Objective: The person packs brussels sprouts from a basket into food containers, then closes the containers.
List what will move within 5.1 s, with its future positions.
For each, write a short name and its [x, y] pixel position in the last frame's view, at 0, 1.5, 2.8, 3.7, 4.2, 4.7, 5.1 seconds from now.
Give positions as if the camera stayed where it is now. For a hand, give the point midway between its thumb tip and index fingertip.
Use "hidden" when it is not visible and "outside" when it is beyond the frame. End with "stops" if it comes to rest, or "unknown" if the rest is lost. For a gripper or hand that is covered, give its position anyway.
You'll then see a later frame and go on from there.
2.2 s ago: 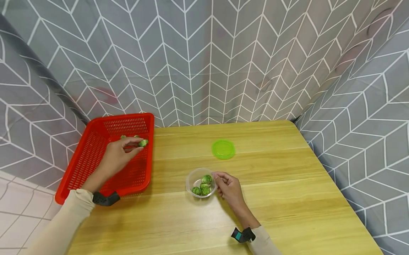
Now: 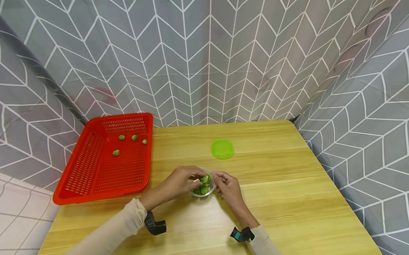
left hand: [203, 183] [207, 186] [171, 159] [142, 141] [135, 134] [131, 135] [130, 136]

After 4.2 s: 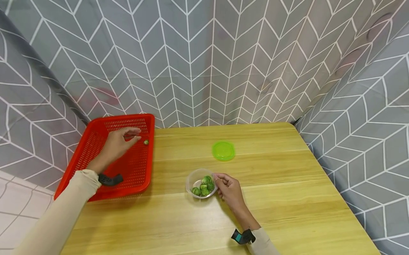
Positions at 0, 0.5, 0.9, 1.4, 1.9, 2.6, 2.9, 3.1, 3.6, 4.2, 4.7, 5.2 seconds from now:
green brussels sprout: [136, 138] [136, 138] [136, 138] [136, 138] [137, 138] [136, 137] [135, 137] [135, 137] [133, 136] [136, 136] [143, 139] [157, 148]
left hand: [137, 135] [133, 135] [132, 136] [131, 137] [132, 138] [133, 139] [132, 138] [132, 139] [129, 137] [133, 138] [141, 141] [155, 150]

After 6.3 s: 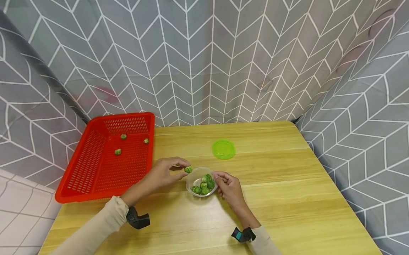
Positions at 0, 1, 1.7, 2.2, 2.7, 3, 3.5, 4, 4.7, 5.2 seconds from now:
green brussels sprout: [189, 169] [200, 183] stops
left hand: [187, 172] [200, 186] [194, 179] [179, 166] [166, 158] [155, 154] [137, 147] [122, 143] [117, 145] [115, 148]

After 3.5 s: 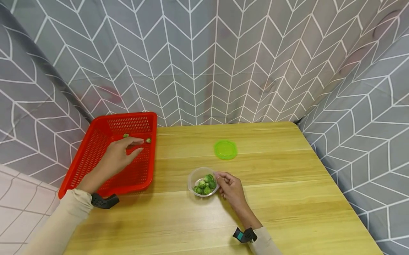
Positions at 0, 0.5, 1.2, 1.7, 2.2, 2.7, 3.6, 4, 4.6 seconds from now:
green brussels sprout: [121, 151] [121, 151] [121, 151] [121, 151] [122, 150] [122, 149] [120, 147] [123, 146] [129, 146]
left hand: [140, 147] [125, 142] [119, 145] [118, 147] [119, 150] [119, 151] [118, 148] [121, 147] [127, 146]

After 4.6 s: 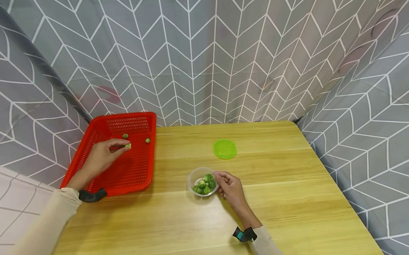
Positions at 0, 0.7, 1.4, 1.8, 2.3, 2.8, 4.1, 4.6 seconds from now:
green brussels sprout: [128, 146] [139, 147] [157, 156] [171, 164] [186, 173] [195, 181] stops
left hand: [126, 147] [138, 147] [156, 158] [171, 168] [187, 177] [196, 184] [185, 171] [162, 152]

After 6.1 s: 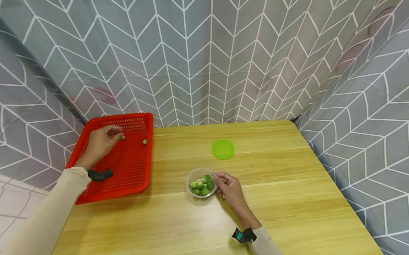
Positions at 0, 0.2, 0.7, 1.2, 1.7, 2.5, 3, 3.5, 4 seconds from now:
green brussels sprout: [122, 137] [122, 137] [122, 137] [123, 137] [123, 136] [124, 133] [131, 136] [140, 137] [154, 142]
left hand: [118, 132] [118, 133] [117, 136] [117, 137] [119, 138] [120, 135] [128, 138] [137, 139] [152, 144]

